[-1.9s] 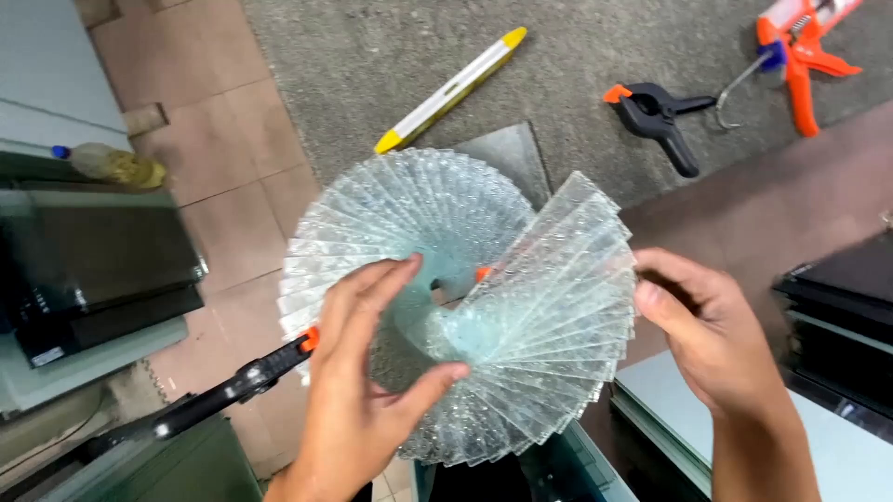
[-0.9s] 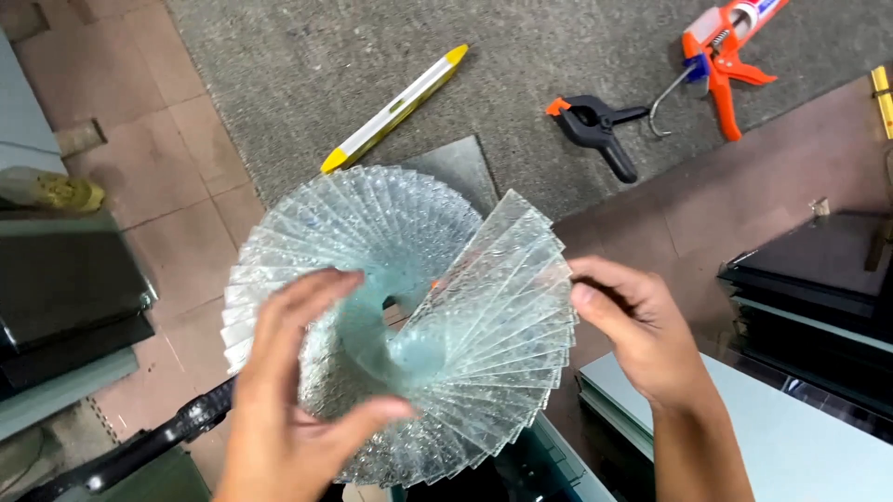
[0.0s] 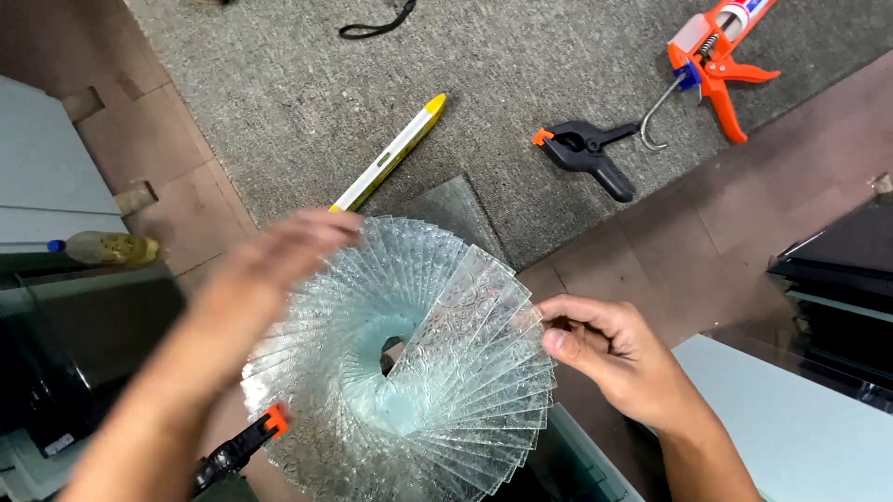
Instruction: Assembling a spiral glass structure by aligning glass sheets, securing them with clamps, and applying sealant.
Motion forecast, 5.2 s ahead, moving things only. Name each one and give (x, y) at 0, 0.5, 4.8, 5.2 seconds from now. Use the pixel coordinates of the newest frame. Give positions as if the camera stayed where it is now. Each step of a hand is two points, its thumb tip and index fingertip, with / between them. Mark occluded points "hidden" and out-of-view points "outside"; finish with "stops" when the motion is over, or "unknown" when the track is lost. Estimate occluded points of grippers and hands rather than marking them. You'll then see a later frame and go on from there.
orange caulking gun: (723, 36) (723, 36) (809, 188) (710, 107)
left hand: (331, 229)/(369, 234) (509, 284)/(515, 297) (495, 266)/(512, 295) (493, 265)/(514, 292)
right hand: (542, 336)/(521, 335) (671, 180)/(742, 120) (783, 233)/(806, 208) (720, 145)/(733, 113)

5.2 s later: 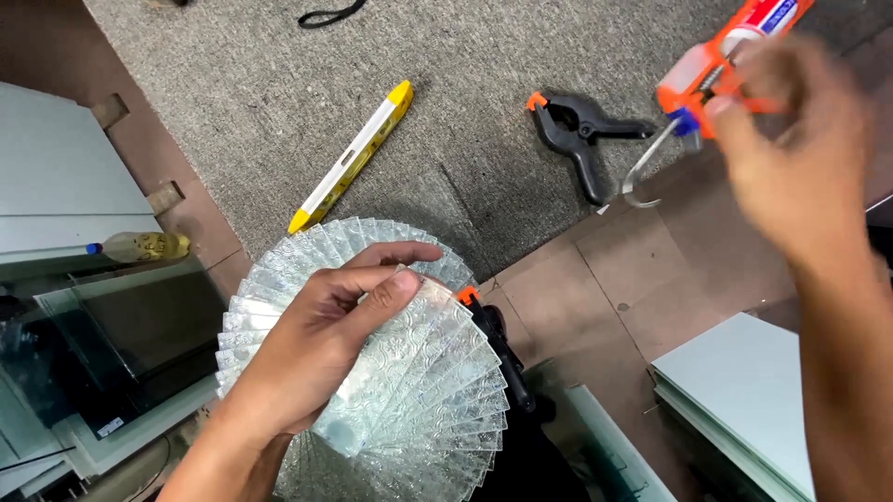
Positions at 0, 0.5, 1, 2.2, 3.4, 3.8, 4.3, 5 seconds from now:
orange caulking gun: (733, 59) (726, 86) stops
left hand: (413, 277)/(443, 305) (420, 276)/(436, 320) (437, 296)/(460, 297) (288, 346)/(327, 307) (321, 476)/(298, 421) (312, 479)/(291, 423) (297, 492)/(285, 422) outside/(293, 435)
right hand: (712, 113)/(726, 73) (505, 314)/(477, 336) (494, 353)/(472, 343) (502, 351)/(487, 341) (545, 332)/(520, 321) (549, 333)/(523, 318) stops

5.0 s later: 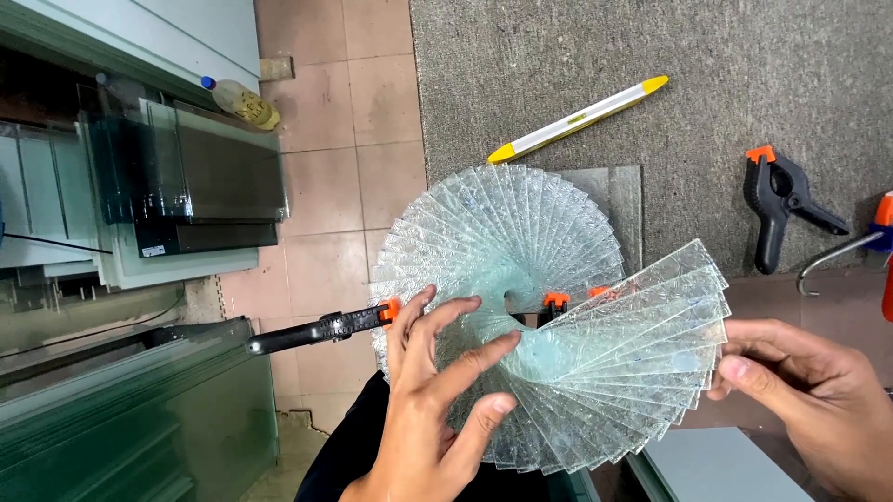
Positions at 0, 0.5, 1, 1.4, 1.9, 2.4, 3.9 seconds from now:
left hand: (506, 393)/(518, 341) (494, 395)/(519, 355) (399, 376)/(451, 351) (350, 85)/(382, 111) (412, 99)/(430, 141) (592, 322)/(600, 236) (569, 382)/(580, 292)
right hand: (725, 361)/(697, 342) (721, 364)/(696, 339) (717, 364)/(691, 340) (709, 363)/(685, 334) (703, 360)/(682, 339) (706, 362)/(684, 345) (740, 372)/(701, 339)

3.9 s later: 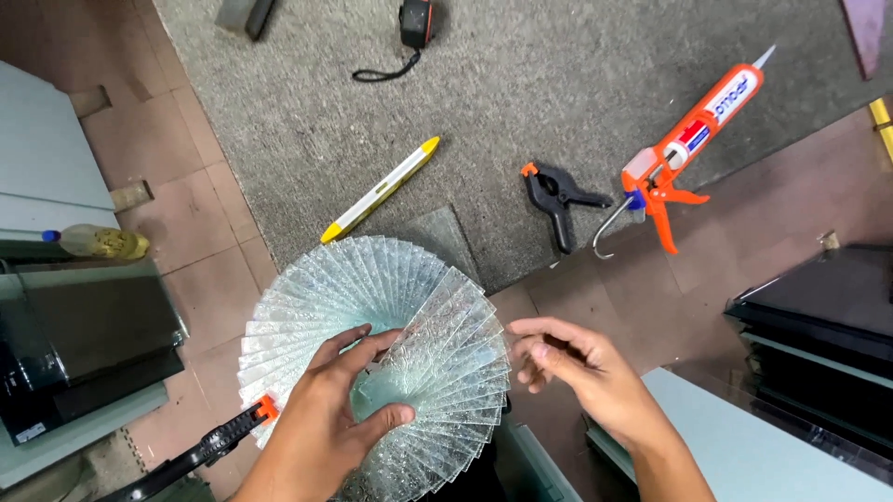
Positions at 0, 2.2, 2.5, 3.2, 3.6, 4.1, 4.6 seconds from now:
left hand: (411, 410)/(405, 332) (416, 415)/(409, 337) (416, 415)/(410, 340) (417, 414)/(412, 342) (417, 417)/(413, 342) (413, 412)/(412, 339) (410, 385)/(410, 330)
right hand: (535, 348)/(510, 331) (614, 476)/(597, 460) (611, 476)/(595, 458) (606, 477)/(589, 460) (603, 478)/(587, 460) stops

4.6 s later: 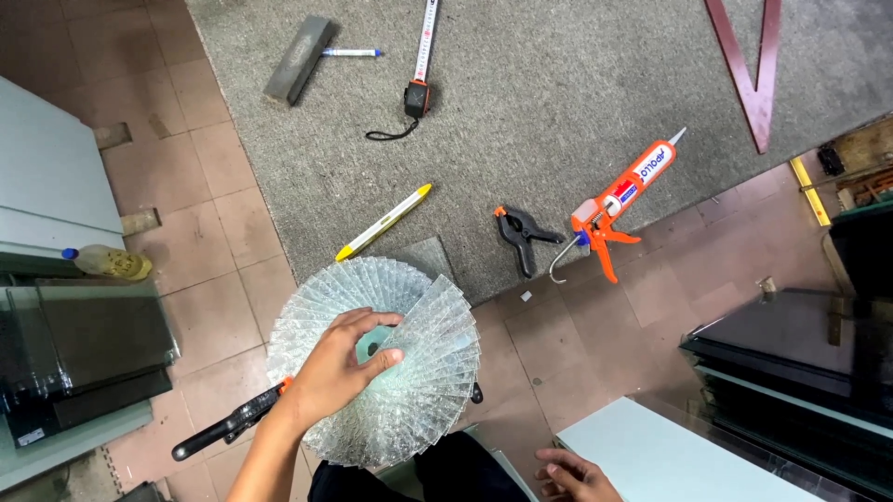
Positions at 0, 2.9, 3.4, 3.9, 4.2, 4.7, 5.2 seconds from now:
left hand: (404, 356)/(405, 320) (283, 195)/(266, 203) (299, 188)/(299, 184) (254, 329)/(272, 312) (237, 333)/(254, 317) (257, 371)/(272, 360) (415, 324)/(416, 316)

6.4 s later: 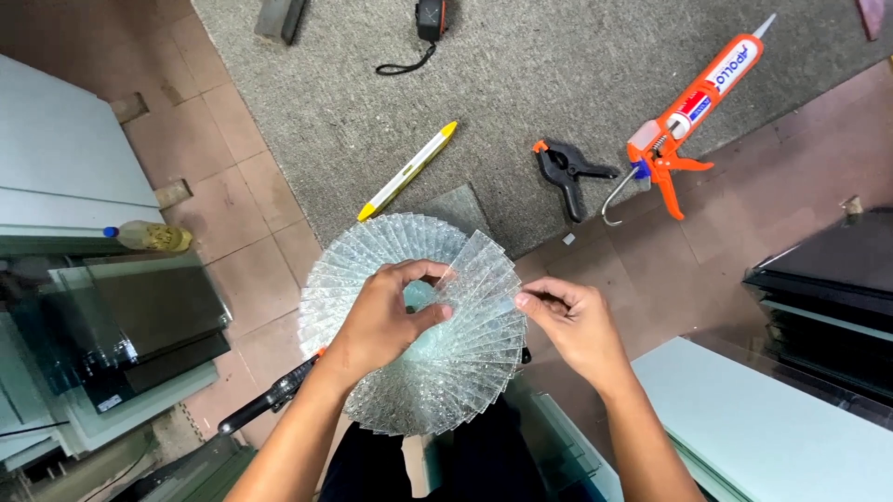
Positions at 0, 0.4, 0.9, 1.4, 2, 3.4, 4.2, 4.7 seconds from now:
black spring clamp with orange tips: (569, 170) (569, 170) (569, 170) (569, 170) (568, 169) (576, 325) (570, 316) (547, 306)
right hand: (519, 302)/(520, 298) (523, 300)/(518, 294) (517, 301)/(517, 288) (541, 278)/(529, 272) (557, 214)/(588, 156) (598, 348)/(611, 330) (584, 345)/(587, 332) (589, 323)/(572, 319)

